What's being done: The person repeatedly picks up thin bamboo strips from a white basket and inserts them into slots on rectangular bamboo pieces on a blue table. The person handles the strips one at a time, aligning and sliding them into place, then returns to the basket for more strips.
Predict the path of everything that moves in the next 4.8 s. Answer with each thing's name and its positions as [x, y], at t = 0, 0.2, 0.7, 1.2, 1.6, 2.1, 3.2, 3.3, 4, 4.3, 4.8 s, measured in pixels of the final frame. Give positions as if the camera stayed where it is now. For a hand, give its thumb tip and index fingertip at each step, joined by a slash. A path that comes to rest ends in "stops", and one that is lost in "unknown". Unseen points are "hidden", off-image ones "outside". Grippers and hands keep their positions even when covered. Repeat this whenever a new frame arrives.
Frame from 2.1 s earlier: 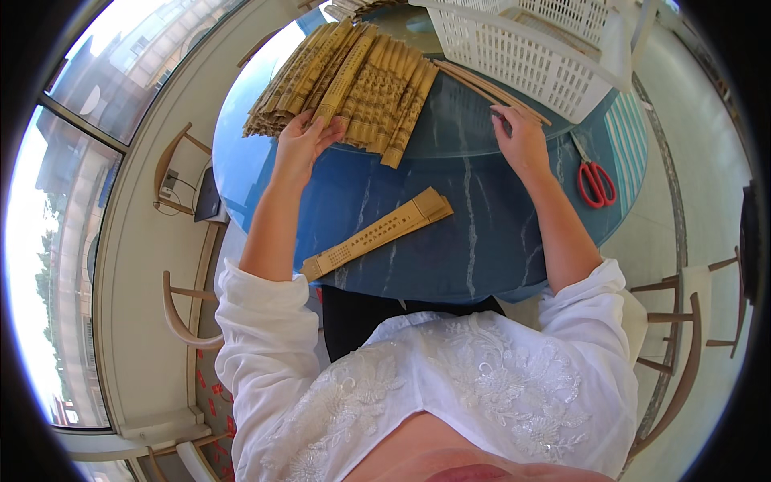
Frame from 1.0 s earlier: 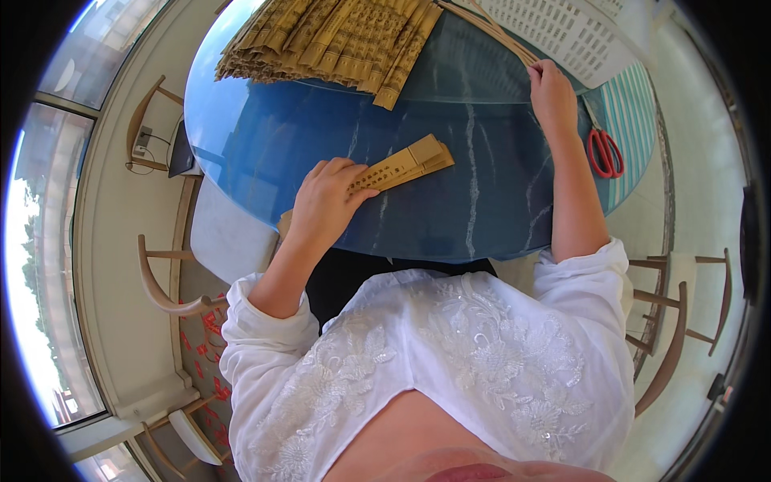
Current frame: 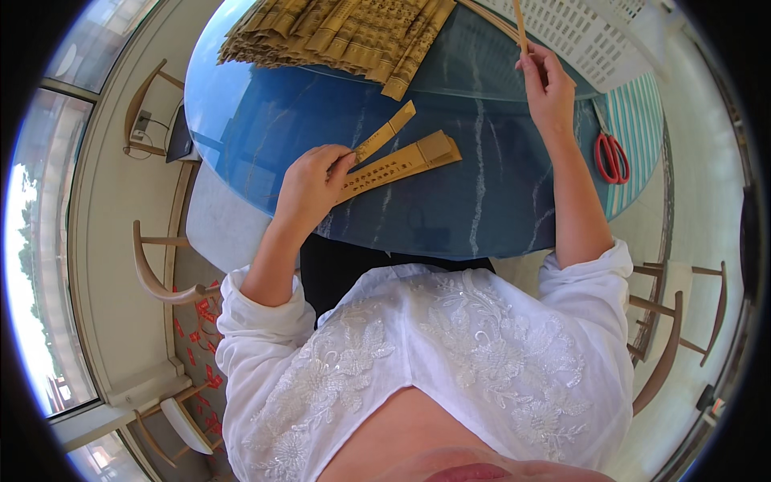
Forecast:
printed brown paper sleeve: [353, 158] [339, 151] [330, 191] [312, 197] [312, 196] [315, 194] [334, 165] [334, 164] [334, 150] [338, 147] [357, 155]
bamboo chopstick: [519, 18] [496, 21] [412, 98] [446, 105] [467, 114] [467, 126] [429, 126] [429, 126] [428, 113] [425, 118] [449, 135]
left hand: [348, 157]/[347, 156] [330, 152]/[327, 150] [323, 177]/[317, 163] [389, 172]/[391, 155] [389, 167]/[387, 157] [387, 163]/[382, 158] [352, 153]/[345, 149] [351, 153]/[345, 151] [341, 137]/[335, 142] [340, 139]/[335, 144] [369, 140]/[365, 144]
right hand: [525, 57]/[521, 46] [508, 68]/[505, 56] [478, 102]/[480, 101] [504, 90]/[509, 89] [515, 90]/[527, 92] [509, 97]/[530, 99] [474, 116]/[486, 110] [473, 117]/[484, 111] [496, 87]/[489, 85] [488, 98]/[480, 98] [463, 130]/[455, 130]

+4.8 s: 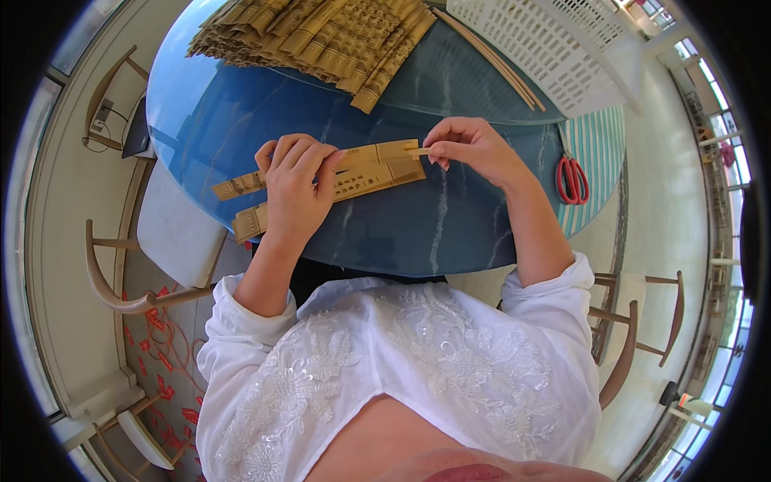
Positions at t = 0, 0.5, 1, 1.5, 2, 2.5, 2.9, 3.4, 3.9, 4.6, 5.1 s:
printed brown paper sleeve: [319, 165] [332, 165] [325, 160] [317, 164] [318, 164] [315, 166] [317, 166] [319, 166] [326, 169] [306, 160] [345, 142]
bamboo chopstick: [488, 57] [488, 57] [488, 56] [488, 58] [486, 63] [497, 70] [552, 135] [518, 137] [490, 140] [418, 118] [454, 103]
right hand: [431, 148]/[423, 147] [424, 153]/[416, 156] [510, 87]/[513, 82] [521, 102]/[525, 102] [516, 109]/[521, 107] [511, 115]/[517, 116] [480, 107]/[481, 107] [451, 115]/[445, 131] [441, 119]/[428, 116] [461, 108]/[453, 107] [480, 96]/[471, 98]

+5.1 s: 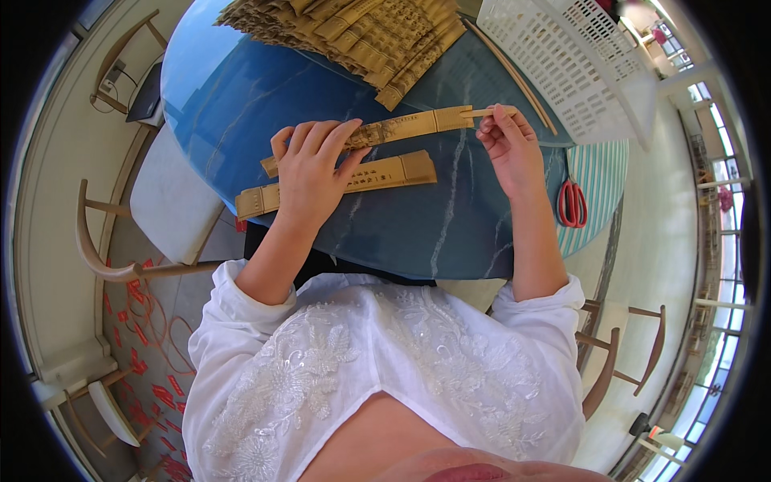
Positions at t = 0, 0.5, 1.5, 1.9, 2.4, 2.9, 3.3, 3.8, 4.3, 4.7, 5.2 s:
printed brown paper sleeve: [366, 135] [372, 134] [371, 139] [420, 120] outside outside outside outside outside hidden hidden
printed brown paper sleeve: [347, 178] [347, 178] [347, 178] [347, 178] [347, 178] [347, 178] [347, 178] [354, 176] [347, 176] [337, 180] [315, 183]
bamboo chopstick: [516, 75] [516, 75] [516, 75] [516, 75] [516, 75] [516, 75] [516, 75] [511, 76] [519, 79] [507, 82] [528, 66]
left hand: [363, 148]/[358, 121] [363, 151]/[357, 124] [366, 155]/[362, 128] [359, 152]/[361, 126] outside outside outside [347, 190]/[353, 155] [334, 193]/[339, 163] [324, 176]/[326, 167] [306, 177]/[297, 177]
right hand: [499, 111]/[490, 111] [506, 105]/[504, 93] [465, 120]/[462, 104] [506, 101]/[498, 96] [500, 99]/[492, 91] [509, 101]/[512, 91] [520, 111]/[531, 99] [529, 117]/[532, 116] [537, 112]/[539, 115] [531, 118]/[535, 119] [532, 109]/[537, 111]

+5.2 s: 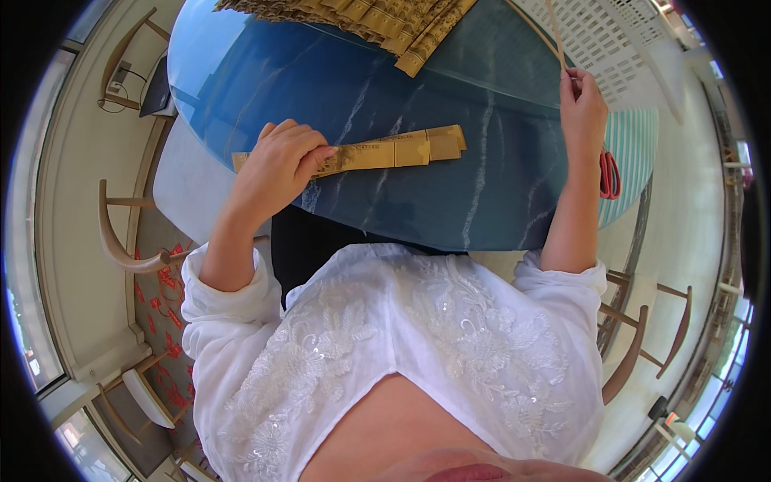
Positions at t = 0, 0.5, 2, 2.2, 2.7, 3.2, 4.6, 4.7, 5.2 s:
printed brown paper sleeve: [336, 158] [333, 159] [332, 157] [333, 156] [349, 144] [368, 130] [377, 104] [374, 102] [387, 101]
bamboo chopstick: [555, 28] [579, 96] [525, 99] [524, 101] [524, 105] [501, 91] [476, 91] [474, 90] [474, 115]
left hand: [328, 151]/[319, 152] [384, 176]/[388, 147] [414, 154]/[413, 144] [414, 151]/[412, 143] [416, 143]/[414, 136] [409, 126]/[409, 117] [395, 124]/[392, 82] [391, 122]/[387, 82] [395, 130]/[400, 91]
right hand: [562, 73]/[567, 76] [505, 90]/[499, 89] [466, 124]/[463, 124] [465, 125]/[463, 123] [463, 129]/[459, 123] [534, 82]/[514, 73] [501, 89]/[479, 80] [500, 89]/[476, 80] [476, 116]/[446, 96]

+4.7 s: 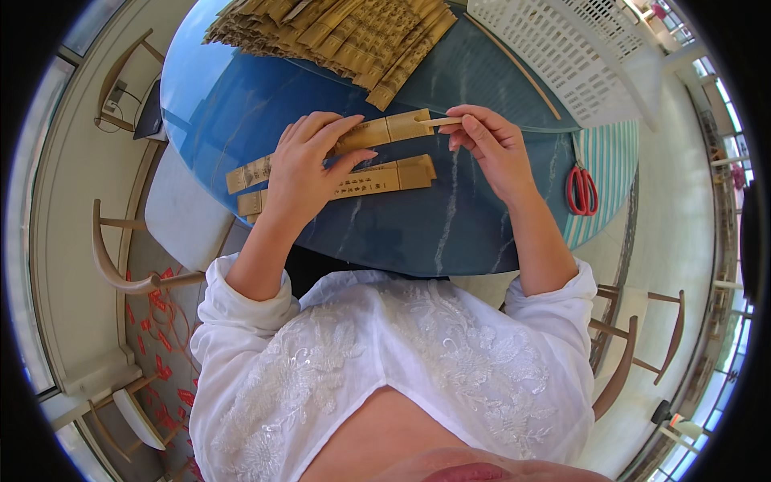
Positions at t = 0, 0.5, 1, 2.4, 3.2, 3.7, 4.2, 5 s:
printed brown paper sleeve: [335, 142] [339, 143] [341, 141] [330, 136] [325, 134] stops
bamboo chopstick: [435, 122] [433, 147] hidden hidden hidden hidden hidden hidden
bamboo chopstick: [518, 61] [518, 61] [518, 61] [532, 62] [517, 88] [502, 103] [495, 103] [429, 106]
left hand: [363, 155]/[359, 117] [368, 162]/[370, 125] [371, 158]/[374, 122] [359, 147]/[352, 115] [355, 140]/[347, 110] stops
right hand: [466, 117]/[444, 110] [443, 145]/[416, 128] [444, 135]/[428, 129] [592, 103]/[584, 95] [608, 112]/[595, 111] [599, 104]/[585, 105] [589, 101]/[577, 100] [525, 88]/[496, 86]

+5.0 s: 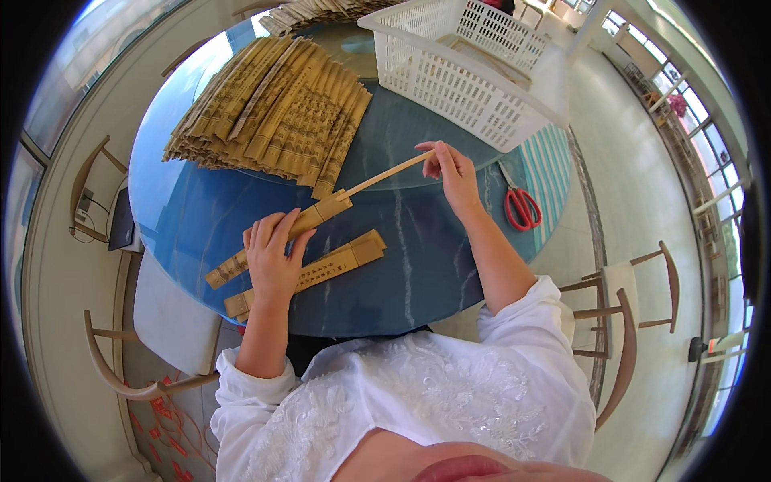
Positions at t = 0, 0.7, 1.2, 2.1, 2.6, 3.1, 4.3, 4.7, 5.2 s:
printed brown paper sleeve: [282, 236] [285, 238] [294, 240] [300, 247] [314, 227] [353, 192] [355, 192] [362, 187] [367, 183]
bamboo chopstick: [365, 184] [360, 194] [368, 209] hidden hidden hidden hidden hidden hidden
left hand: [310, 231]/[297, 210] [313, 234]/[301, 213] [326, 240]/[318, 218] [336, 245]/[331, 224] [322, 238]/[310, 213] [309, 232]/[290, 207] [307, 227]/[295, 209] [300, 226]/[295, 211] [297, 227]/[295, 214]
right hand: [441, 141]/[418, 148] [405, 167]/[386, 166] [375, 202]/[359, 200] [377, 221]/[360, 221] [394, 191]/[377, 193] [440, 145]/[419, 148] [442, 143]/[428, 152] [457, 134]/[440, 136] [456, 134]/[440, 134]

